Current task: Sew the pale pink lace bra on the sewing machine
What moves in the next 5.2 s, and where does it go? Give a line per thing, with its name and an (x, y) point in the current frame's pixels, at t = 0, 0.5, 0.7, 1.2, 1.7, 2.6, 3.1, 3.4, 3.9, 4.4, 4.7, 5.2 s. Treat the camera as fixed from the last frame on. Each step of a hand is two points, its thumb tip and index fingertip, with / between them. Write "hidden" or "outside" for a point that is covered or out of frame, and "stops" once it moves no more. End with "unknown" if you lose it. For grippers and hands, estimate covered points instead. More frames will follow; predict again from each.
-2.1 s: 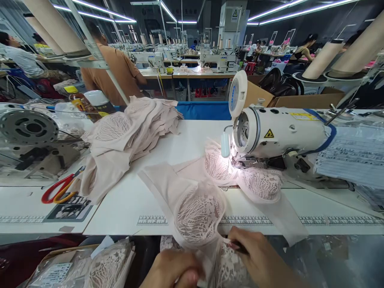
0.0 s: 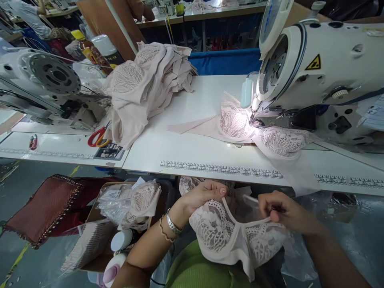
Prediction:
pale pink lace bra: (239, 236) (272, 228) (264, 213) (254, 199) (243, 218) (244, 212) (236, 202) (234, 200) (235, 199) (244, 203) (250, 216) (252, 210)
black thread snips: (277, 209) (303, 229) (279, 223) (273, 227) (261, 223) (260, 218) (296, 212) (292, 203) (293, 199) (279, 207) (270, 213) (276, 204)
left hand: (231, 191)/(214, 198) (256, 232)/(260, 217) (257, 224)/(259, 212) (241, 209)/(248, 201) (239, 210)/(239, 205) (243, 206)/(242, 206) (211, 182)/(209, 182) (208, 182)/(208, 183) (209, 181)/(209, 182) (217, 196)/(214, 193) (257, 220)/(252, 215) (255, 200)/(254, 204)
right hand: (262, 215)/(264, 220) (281, 228)/(287, 243) (256, 215)/(263, 231) (263, 206)/(252, 204) (251, 212)/(254, 224) (256, 205)/(248, 212) (274, 206)/(272, 211) (273, 194)/(278, 203) (273, 188)/(274, 188) unknown

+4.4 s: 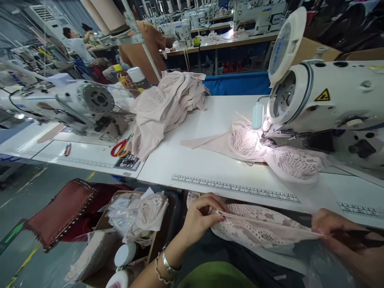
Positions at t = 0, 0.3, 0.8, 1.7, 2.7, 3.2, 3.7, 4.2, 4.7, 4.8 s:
pale pink lace bra: (258, 229) (264, 245) (266, 238) (263, 234) (256, 234) (245, 228) (239, 223) (229, 217) stops
black thread snips: (298, 238) (288, 244) (294, 235) (297, 233) (275, 245) (275, 235) (275, 227) (295, 148) (290, 150) (289, 150)
left hand: (229, 217)/(225, 214) (273, 251)/(267, 244) (269, 226)/(268, 231) (270, 221)/(267, 224) (260, 215)/(261, 221) unknown

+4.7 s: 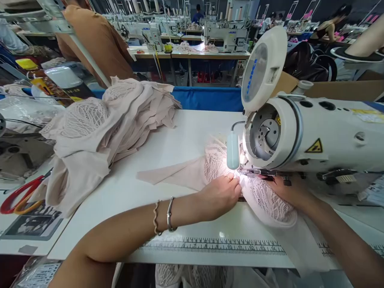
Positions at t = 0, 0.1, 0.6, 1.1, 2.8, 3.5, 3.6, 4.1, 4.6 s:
black thread snips: (267, 178) (266, 179) (279, 180) (263, 176) (256, 191) (255, 191) (255, 191) (254, 179) (257, 182)
left hand: (232, 190)/(231, 196) (232, 190)/(231, 195) (235, 190)/(233, 192) (233, 190)/(232, 192) (224, 182)/(232, 183) (225, 175)/(231, 178) (225, 174)/(232, 177) (228, 175)/(230, 178) (235, 196)/(238, 179)
right hand: (259, 173)/(260, 177) (260, 177)/(260, 178) (271, 178)/(274, 184) (255, 175)/(260, 173) (265, 186)/(241, 176) (262, 185)/(241, 178) (261, 186)/(243, 180) (253, 180)/(256, 183) (258, 183)/(253, 179)

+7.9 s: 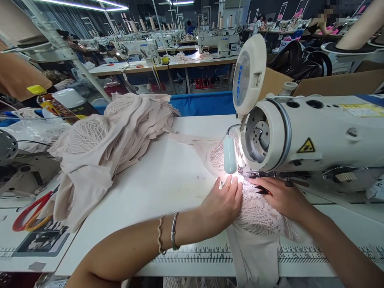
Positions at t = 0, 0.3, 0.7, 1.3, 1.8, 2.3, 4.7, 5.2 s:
pale pink lace bra: (247, 196) (246, 196) (243, 194) (235, 195) (236, 197) (236, 203) (228, 187) (231, 187)
left hand: (237, 198)/(242, 183) (235, 196)/(242, 183) (231, 191)/(239, 179) (225, 178)/(236, 176) (228, 184)/(233, 189) (237, 195)/(241, 195) (232, 182)/(230, 187) (234, 182)/(229, 181)
right hand: (268, 190)/(250, 182) (268, 190)/(246, 182) (266, 190)/(245, 182) (264, 190)/(245, 180) (264, 192)/(244, 181) (268, 189)/(245, 188) stops

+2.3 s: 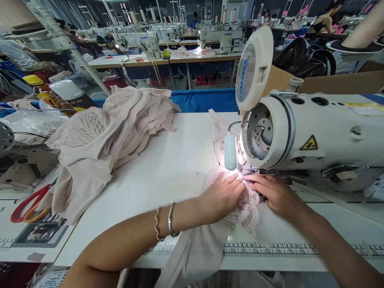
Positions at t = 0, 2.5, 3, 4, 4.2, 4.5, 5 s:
pale pink lace bra: (234, 200) (227, 184) (230, 184) (227, 184) stops
left hand: (236, 192)/(240, 192) (231, 179)/(229, 184) (233, 179)/(228, 178) (229, 168)/(228, 169) (230, 169)/(227, 168) (224, 168)/(229, 170) (224, 169)/(229, 171)
right hand: (266, 187)/(244, 185) (265, 187)/(243, 183) (265, 186)/(243, 183) (258, 185)/(243, 182) stops

